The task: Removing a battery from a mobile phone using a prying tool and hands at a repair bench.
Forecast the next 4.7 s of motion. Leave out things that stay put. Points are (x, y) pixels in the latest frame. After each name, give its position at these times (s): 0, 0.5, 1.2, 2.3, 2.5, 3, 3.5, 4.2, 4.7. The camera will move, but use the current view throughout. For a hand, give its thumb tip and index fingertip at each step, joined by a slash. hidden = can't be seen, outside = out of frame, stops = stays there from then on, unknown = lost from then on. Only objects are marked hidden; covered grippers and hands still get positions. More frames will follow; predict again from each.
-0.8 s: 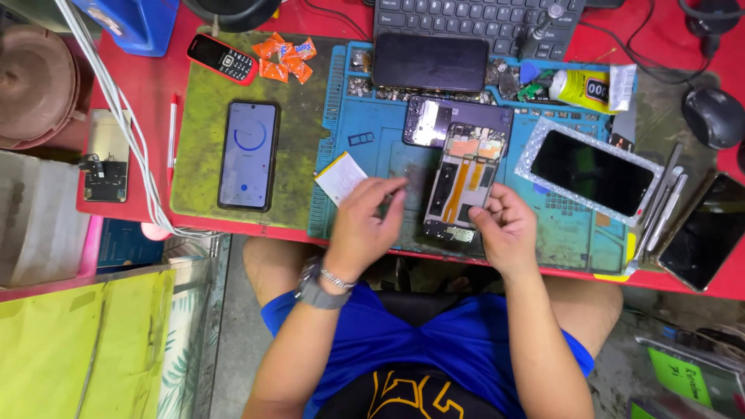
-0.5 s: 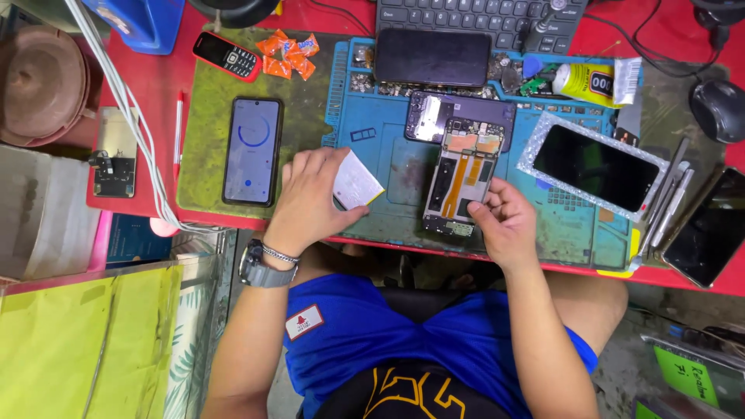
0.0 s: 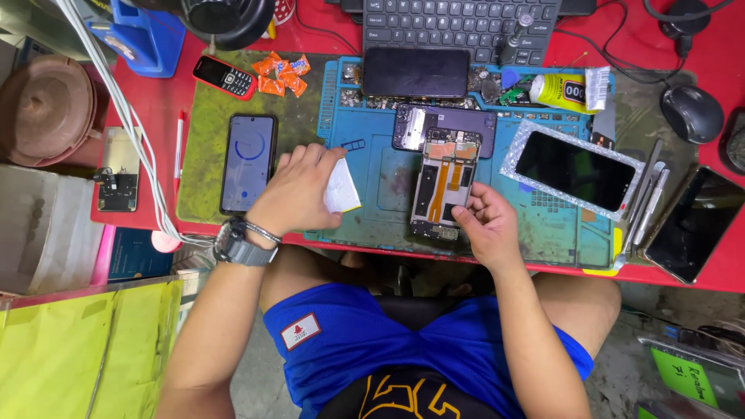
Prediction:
white phone battery: (339, 186) (325, 162) (340, 142) (331, 144) stops
opened phone with orange flex cables: (445, 185) (443, 187) (443, 187) (428, 184) (429, 183) (426, 184) (422, 189) (416, 182) (424, 184)
left hand: (335, 222)/(342, 154) (334, 196)/(332, 117) (334, 172)/(321, 146) (407, 185)/(418, 168) (407, 186)/(417, 169) (410, 186)/(420, 170) (419, 187)/(420, 176) (411, 182)/(409, 172) (409, 216)/(416, 165)
right hand: (452, 206)/(456, 180) (452, 208)/(455, 182) (452, 209)/(456, 181) (449, 204)/(464, 174) (455, 171)/(459, 154) (444, 163)/(440, 162) (446, 181)/(443, 179) (408, 230)/(433, 191) (430, 229)/(431, 182)

